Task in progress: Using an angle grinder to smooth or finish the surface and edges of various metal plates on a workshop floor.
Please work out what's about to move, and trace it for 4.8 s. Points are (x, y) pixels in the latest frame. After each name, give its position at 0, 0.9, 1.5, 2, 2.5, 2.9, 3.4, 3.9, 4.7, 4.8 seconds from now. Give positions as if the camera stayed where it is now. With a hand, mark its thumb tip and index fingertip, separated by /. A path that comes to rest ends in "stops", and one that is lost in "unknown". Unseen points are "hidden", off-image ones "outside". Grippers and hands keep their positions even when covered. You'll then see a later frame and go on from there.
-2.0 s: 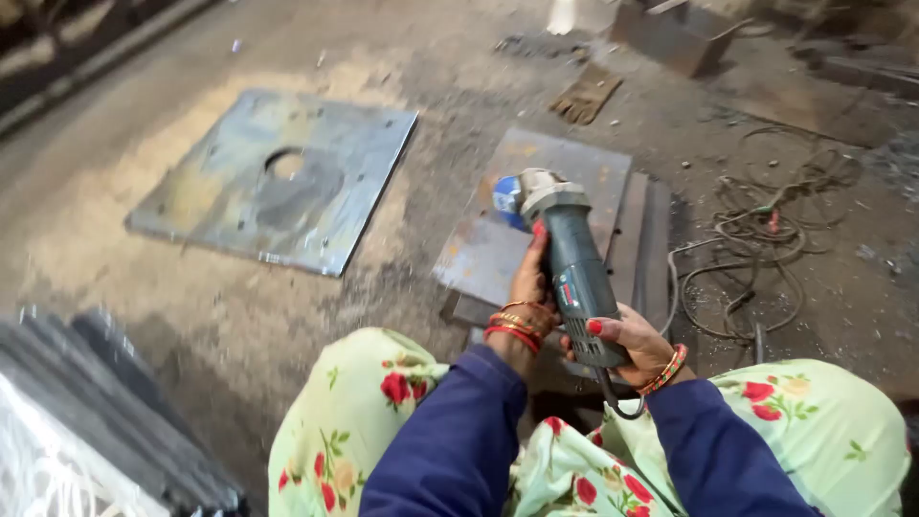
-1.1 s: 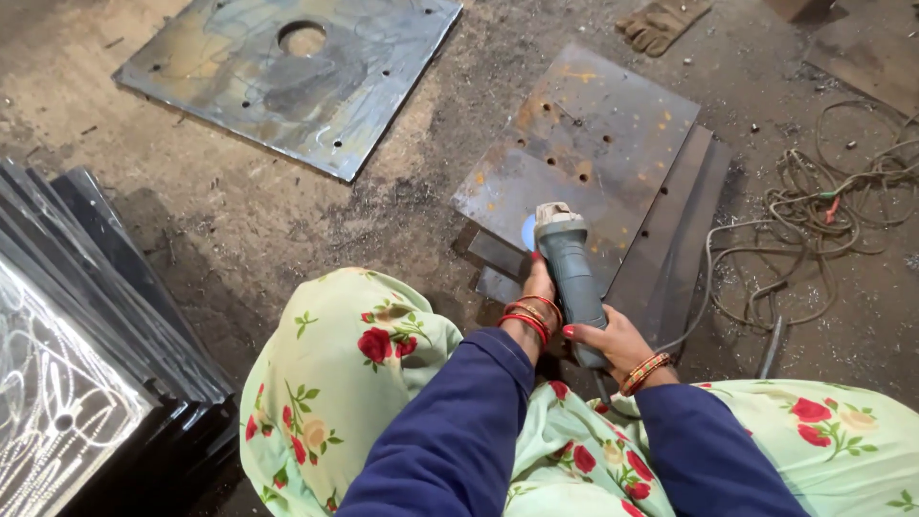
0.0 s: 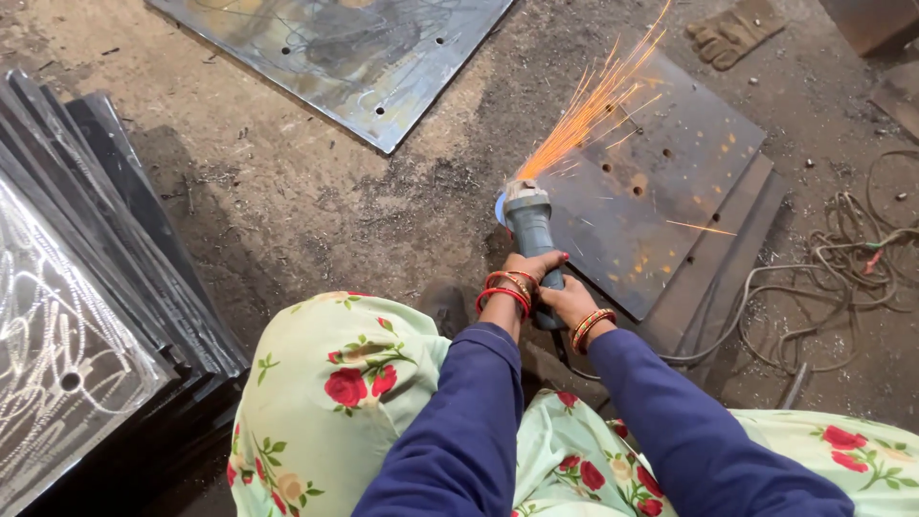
gray angle grinder with blue disc: (534, 238) (574, 285) (614, 340) (589, 322) (605, 314) (547, 243) (544, 235) (533, 238) (571, 211) (567, 210)
left hand: (564, 256)/(546, 266) (605, 306)/(580, 309) (642, 373)/(614, 376) (615, 350)/(590, 356) (630, 347)/(607, 350) (574, 262)/(554, 269) (574, 252)/(542, 259) (567, 254)/(536, 256) (601, 230)/(566, 232) (599, 228)/(562, 232)
right hand: (536, 290)/(537, 289) (577, 338)/(582, 328) (596, 398)/(605, 394) (577, 377)/(587, 373) (593, 370)/(602, 371) (549, 296)/(554, 292) (549, 291)/(557, 279) (541, 293)/(551, 279) (570, 266)/(585, 251) (573, 268)/(588, 249)

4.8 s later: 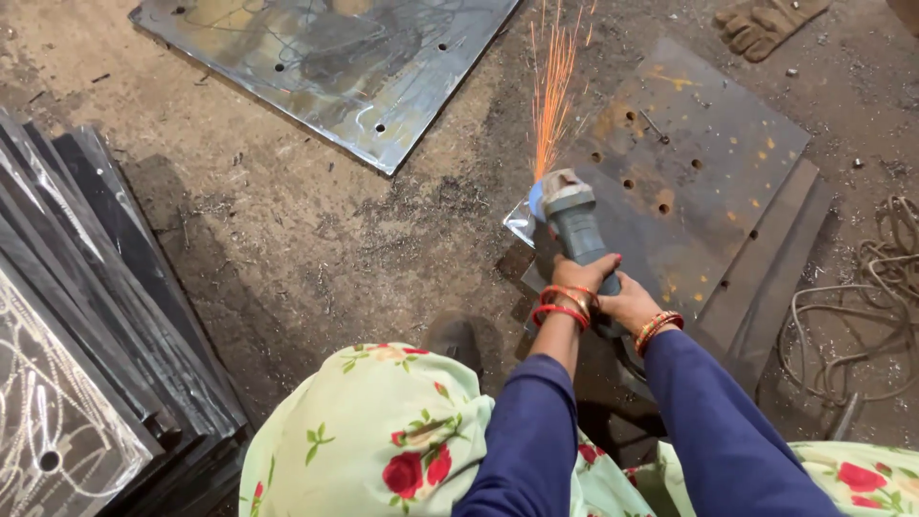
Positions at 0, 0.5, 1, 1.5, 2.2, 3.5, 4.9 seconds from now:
gray angle grinder with blue disc: (580, 234) (558, 248) (570, 239) (596, 311) (629, 382) (711, 423) (675, 416)
left hand: (615, 257)/(576, 258) (600, 258)/(561, 261) (610, 256)/(572, 259) (642, 341)/(606, 334) (662, 432)/(627, 409) (761, 494)/(696, 436) (722, 481)/(660, 437)
right hand: (587, 299)/(605, 273) (586, 309)/(605, 267) (591, 312)/(608, 270) (608, 390)/(643, 346) (610, 465)/(638, 434) (691, 512)/(712, 484) (659, 511)/(682, 469)

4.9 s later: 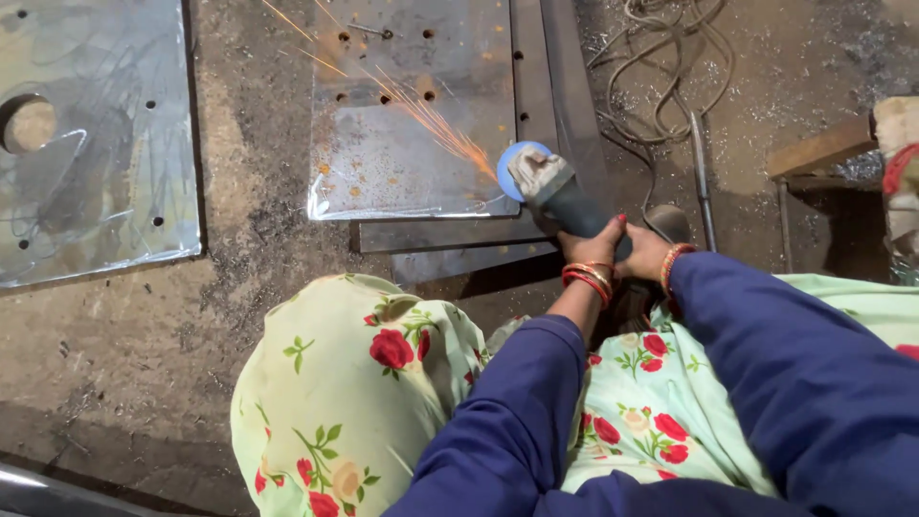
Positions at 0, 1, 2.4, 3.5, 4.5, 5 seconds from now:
gray angle grinder with blue disc: (566, 203) (564, 207) (552, 193) (575, 216) (542, 212) (570, 187)
left hand: (620, 218)/(569, 226) (616, 227)/(566, 232) (600, 223)/(520, 206) (619, 257)/(572, 256) (590, 246)/(552, 246) (617, 219)/(570, 213)
right hand: (608, 277)/(605, 234) (600, 285)/(601, 238) (575, 243)/(578, 234) (591, 277)/(599, 265) (559, 280)/(574, 252) (588, 248)/(601, 228)

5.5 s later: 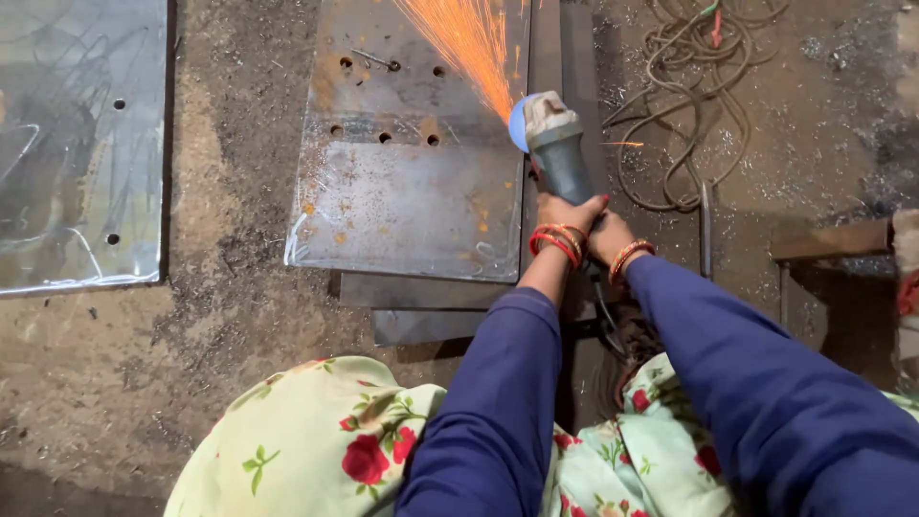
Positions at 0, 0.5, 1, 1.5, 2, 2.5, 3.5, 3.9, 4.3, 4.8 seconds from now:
gray angle grinder with blue disc: (561, 161) (563, 187) (570, 254) (561, 242) (535, 230) (522, 223) (479, 152) (483, 150) (494, 147) (486, 151)
left hand: (603, 198)/(557, 187) (612, 224)/(563, 225) (626, 289)/(561, 289) (614, 279)/(522, 254) (587, 266)/(500, 244) (577, 250)/(516, 243) (519, 166)/(468, 168) (522, 166)/(468, 171) (534, 165)/(468, 164) (526, 168)/(448, 163)
right hand: (574, 226)/(582, 218) (582, 252)/(590, 240) (597, 316)/(598, 302) (582, 303)/(587, 287) (554, 283)/(559, 272) (552, 285)/(560, 263) (509, 219)/(527, 196) (511, 215)/(530, 200) stops

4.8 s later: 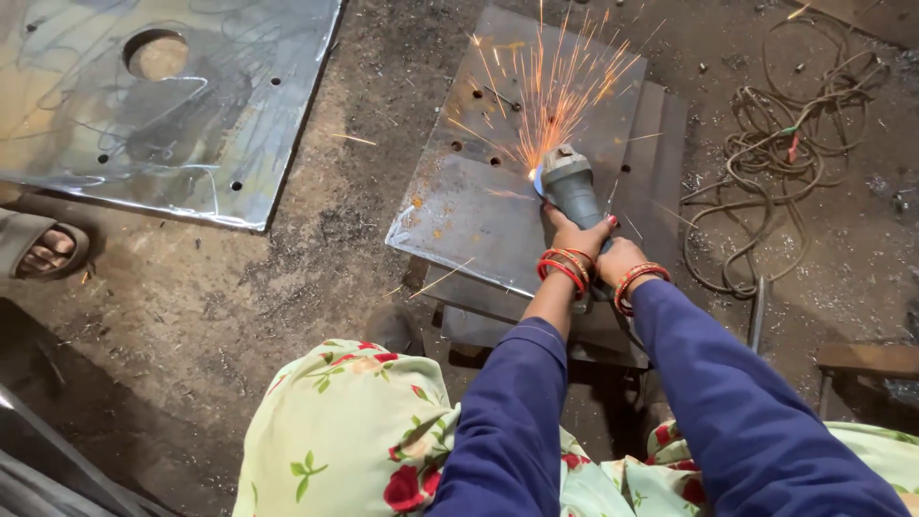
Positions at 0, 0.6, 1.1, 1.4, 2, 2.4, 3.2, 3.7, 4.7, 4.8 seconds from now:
gray angle grinder with blue disc: (574, 200) (574, 194) (574, 196) (569, 197) (562, 198) (571, 218) (563, 215) (542, 189) (532, 190) (540, 187)
left hand: (612, 222)/(539, 202) (607, 221)/(548, 207) (607, 222)/(541, 200) (605, 221)/(540, 205) (595, 216)/(530, 199) (536, 208)/(575, 216) (522, 202)/(572, 201) (574, 196)/(561, 225) stops
right hand: (586, 257)/(605, 253) (582, 257)/(600, 253) (583, 257)/(602, 252) (582, 253)/(601, 250) (574, 258)/(595, 250) (574, 267)/(587, 260) (570, 269)/(583, 256) (559, 252)/(570, 246) stops

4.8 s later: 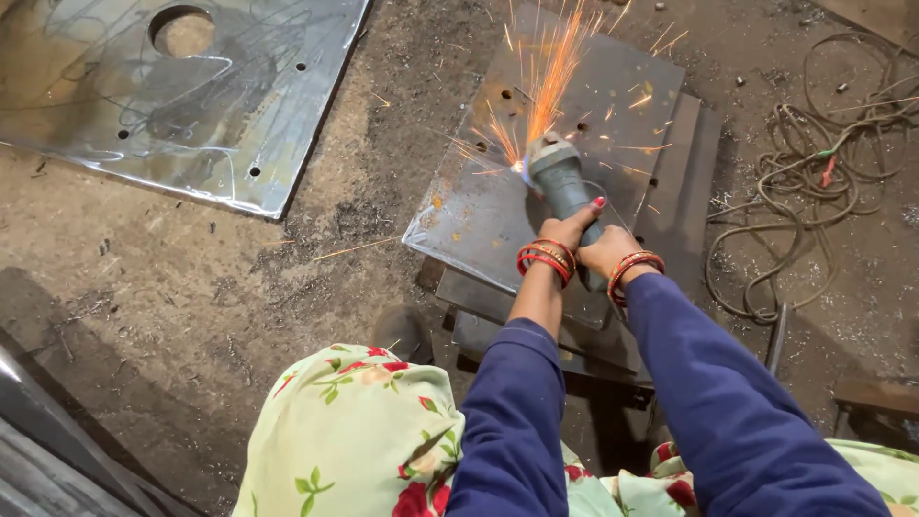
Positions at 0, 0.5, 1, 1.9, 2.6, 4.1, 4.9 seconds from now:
gray angle grinder with blue disc: (564, 191) (572, 189) (526, 172) (514, 167) (525, 168) (503, 128) (479, 146)
left hand: (598, 204)/(581, 228) (605, 202)/(585, 231) (560, 183)/(548, 210) (551, 177)/(545, 198) (558, 178)/(551, 199) (539, 131)/(530, 151) (511, 149)/(503, 166)
right hand: (577, 257)/(594, 248) (585, 258)/(604, 251) (547, 241)/(564, 231) (547, 232)/(560, 223) (548, 230)/(569, 219) (532, 192)/(551, 178) (515, 203)/(530, 193)

